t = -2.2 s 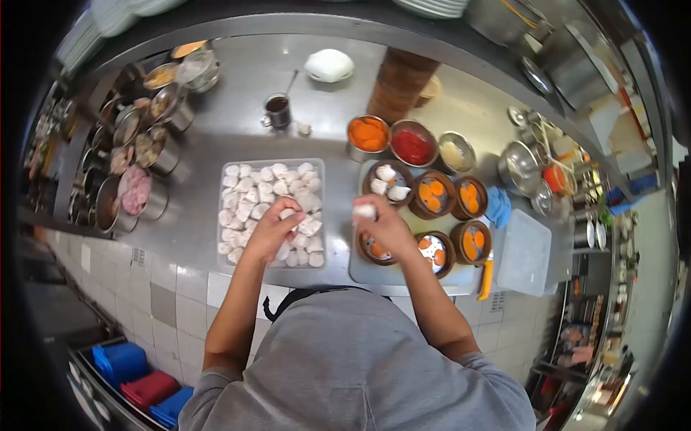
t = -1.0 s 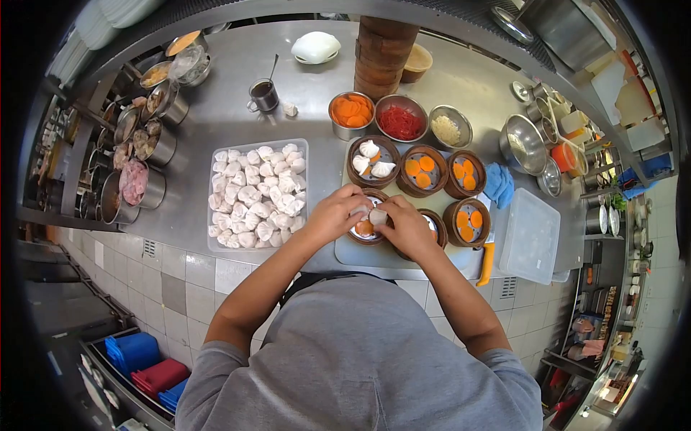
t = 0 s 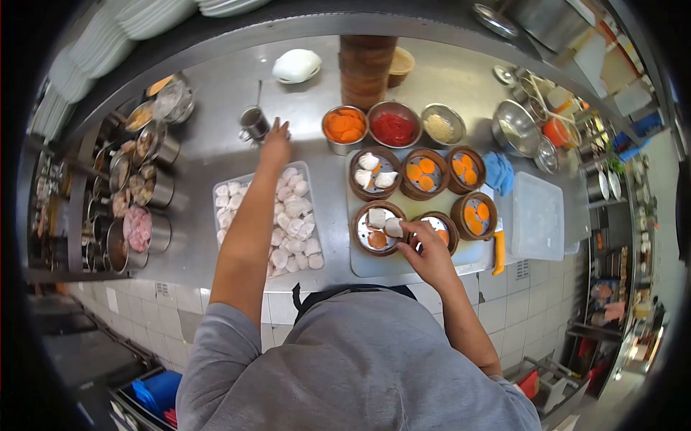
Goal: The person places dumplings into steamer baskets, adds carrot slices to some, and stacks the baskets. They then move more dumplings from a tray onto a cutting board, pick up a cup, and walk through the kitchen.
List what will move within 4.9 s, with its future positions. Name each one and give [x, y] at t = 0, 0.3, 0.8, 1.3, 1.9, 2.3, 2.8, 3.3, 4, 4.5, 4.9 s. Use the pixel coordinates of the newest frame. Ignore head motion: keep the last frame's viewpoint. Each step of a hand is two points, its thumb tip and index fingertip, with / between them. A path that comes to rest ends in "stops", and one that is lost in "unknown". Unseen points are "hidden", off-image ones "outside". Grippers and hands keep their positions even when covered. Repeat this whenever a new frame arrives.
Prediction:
white dumpling: [286, 138] [288, 141] [359, 232] [379, 239] stops
white dumpling: hidden hidden hidden hidden [299, 206] [298, 229] [301, 272] hidden hidden hidden hidden
left hand: [285, 143]/[286, 122] [291, 149]/[289, 138] [351, 231]/[359, 217] [377, 244]/[375, 236] [303, 216]/[293, 195] [287, 225]/[305, 217] [306, 274]/[301, 260] [269, 219]/[266, 197] [280, 201]/[269, 178] [282, 191]/[269, 179] [270, 209]/[274, 186]
right hand: [401, 247]/[403, 225] [420, 258]/[422, 240] [391, 248]/[390, 224] [411, 252]/[409, 234] [391, 251]/[387, 238] [315, 252]/[314, 219] [308, 284]/[307, 263] [289, 253]/[276, 227] [291, 200]/[291, 173] [283, 194]/[295, 163] [277, 188]/[278, 186]

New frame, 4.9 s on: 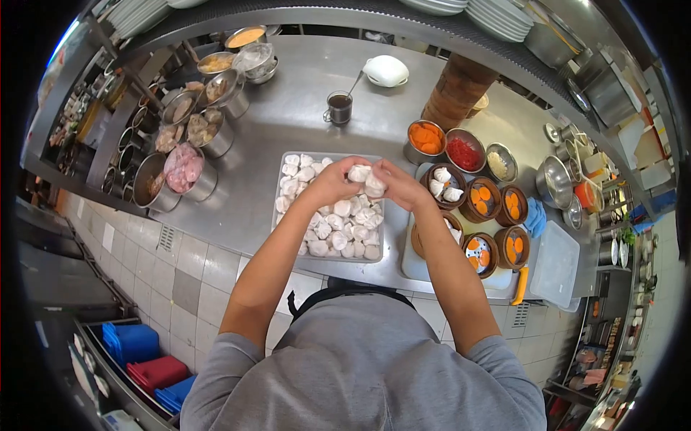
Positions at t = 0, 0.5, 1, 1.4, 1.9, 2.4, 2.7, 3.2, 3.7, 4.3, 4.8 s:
clump of white dumplings: [367, 180] [358, 174] [348, 198] [344, 205] hidden hidden hidden hidden hidden hidden hidden
white dumpling: hidden hidden hidden hidden [345, 166] [352, 167] [345, 166] [431, 234] [482, 242] [477, 248] [478, 247]
white dumpling: hidden hidden hidden hidden hidden hidden [355, 170] [482, 246] [493, 258] stops
white dumpling: hidden hidden hidden hidden hidden hidden hidden [488, 266] hidden hidden [502, 271]
left hand: [359, 188]/[366, 168] [350, 232]/[318, 192] [340, 220]/[330, 199] [309, 176]/[307, 165] [348, 183]/[336, 163] [351, 177]/[353, 157] [352, 175]/[353, 155] [438, 232]/[440, 221] [485, 250]/[486, 237] [482, 250]/[490, 241] [476, 256]/[489, 243]
right hand: [371, 171]/[367, 170] [352, 195]/[359, 160] [351, 208]/[352, 185] [354, 211]/[354, 197] [352, 182]/[358, 160] [353, 178]/[354, 154] [353, 176]/[359, 160] [488, 249]/[490, 243] [497, 265]/[503, 254] [502, 257]/[501, 250] [503, 273]/[502, 261]

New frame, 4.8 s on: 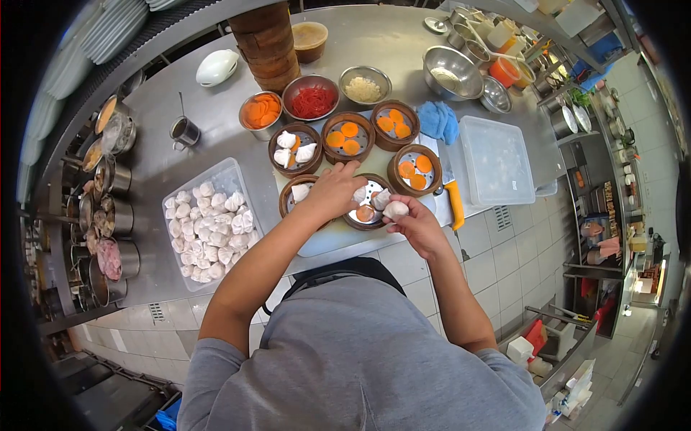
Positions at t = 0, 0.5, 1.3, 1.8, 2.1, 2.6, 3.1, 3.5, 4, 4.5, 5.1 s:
white dumpling: [396, 210] [366, 212] stops
white dumpling: hidden hidden hidden hidden hidden hidden hidden [190, 229] [238, 202] [332, 169] [351, 144]
white dumpling: hidden hidden hidden hidden hidden hidden hidden [202, 241] [244, 227] [330, 197] [316, 165]
white dumpling: hidden hidden hidden hidden hidden hidden hidden [197, 247] [234, 230] [316, 195] [305, 172]
left hand: [354, 207]/[365, 185] [305, 211]/[307, 191] [219, 249]/[203, 229] [202, 246]/[193, 229] [192, 254]/[180, 238] [215, 253]/[194, 230] [222, 245]/[205, 221] [194, 234]/[193, 220] [228, 206]/[245, 199] [324, 168]/[333, 164] [303, 165]/[309, 145]
right hand: [393, 215]/[391, 198] [370, 216]/[369, 201] [231, 203]/[221, 197] [217, 207]/[208, 197] [203, 223]/[193, 204] [216, 219]/[204, 207] [218, 240]/[209, 229] [335, 142]/[341, 125] [355, 134]/[350, 124] [331, 179]/[330, 163] [355, 144]/[359, 138]

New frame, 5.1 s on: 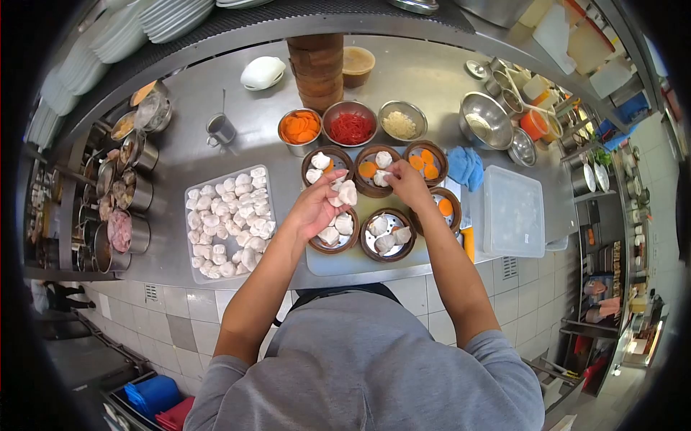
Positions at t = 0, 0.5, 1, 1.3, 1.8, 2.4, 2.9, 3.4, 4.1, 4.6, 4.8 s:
white dumpling: [348, 193] [346, 198] [330, 258] [334, 236] [367, 164] [364, 167] [364, 167] [370, 169] [368, 157] [368, 168] [368, 168]
white dumpling: [336, 197] [335, 204] [320, 265] [298, 259] [276, 252] [277, 240] [373, 213] [431, 183] [454, 183] [457, 181] [447, 170]
left hand: [336, 191]/[344, 172] [332, 195]/[336, 185] [322, 245]/[331, 249] [294, 240]/[301, 245] [270, 236]/[278, 230] [263, 236]/[272, 223] [324, 242]/[326, 231] [367, 178]/[371, 163] [368, 157]/[375, 148] [368, 167]/[370, 156] [368, 163]/[373, 161]
right hand: [386, 178]/[390, 173] [360, 195]/[365, 173] [313, 262]/[320, 245] [316, 238]/[317, 233] [373, 172]/[363, 152] [338, 210]/[339, 181] [368, 227]/[371, 203] [430, 193]/[434, 174] [455, 189]/[458, 175] [455, 186]/[460, 172] [445, 177]/[451, 161]

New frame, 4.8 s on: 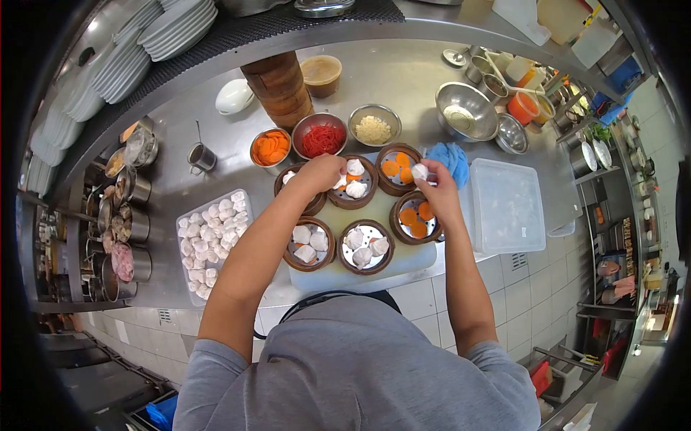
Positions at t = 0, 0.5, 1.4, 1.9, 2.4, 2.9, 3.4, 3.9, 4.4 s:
white dumpling: [420, 172] [405, 161] stops
white dumpling: hidden hidden [235, 278] [221, 274] [400, 176] [391, 165] stops
white dumpling: hidden hidden hidden hidden hidden [229, 266] [286, 254] [408, 185] [403, 175]
left hand: [336, 177]/[342, 173] [300, 189]/[304, 179] [240, 286]/[232, 269] [226, 274]/[222, 264] [227, 273]/[228, 257] [229, 277]/[228, 261] [286, 267]/[277, 244] [264, 259]/[254, 231] [240, 266]/[228, 243]
right hand: [417, 181]/[422, 163] [411, 161]/[403, 150] [352, 185]/[352, 174] [223, 292]/[210, 267] [392, 188]/[402, 166] [395, 169]/[393, 153] [293, 258]/[291, 235] [405, 191]/[409, 177] [404, 182]/[404, 176]

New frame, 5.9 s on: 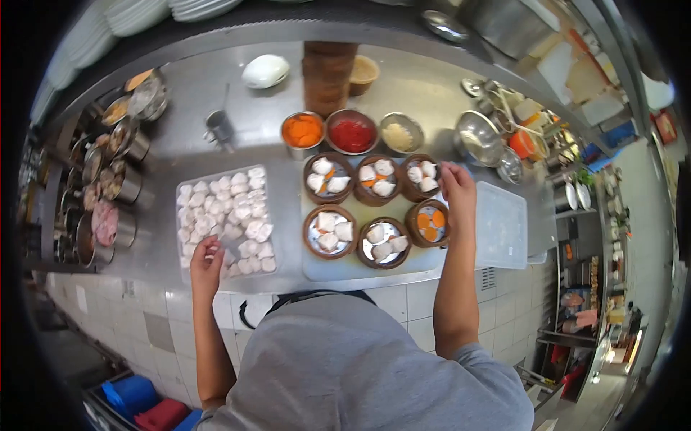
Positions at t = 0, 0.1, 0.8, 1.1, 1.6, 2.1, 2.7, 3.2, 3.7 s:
white dumpling: hidden hidden hidden hidden [221, 267] [268, 300] [449, 229] [448, 218] [448, 218]
white dumpling: hidden hidden hidden hidden hidden [254, 304] [409, 247] [433, 221] [440, 224]
left hand: [222, 252]/[217, 238] [220, 257]/[213, 241] [225, 261]/[218, 243] [227, 269]/[220, 246] [233, 271]/[236, 265] [257, 290]/[266, 299] [412, 253]/[417, 243] [431, 226]/[433, 214] [432, 220]/[439, 210]
right hand: [442, 170]/[441, 165] [419, 183]/[418, 174] [248, 256]/[238, 244] [247, 266]/[237, 257] [229, 285]/[225, 262] [254, 307]/[259, 294] [445, 237]/[449, 219] [452, 228]/[458, 210] [456, 239]/[462, 223]

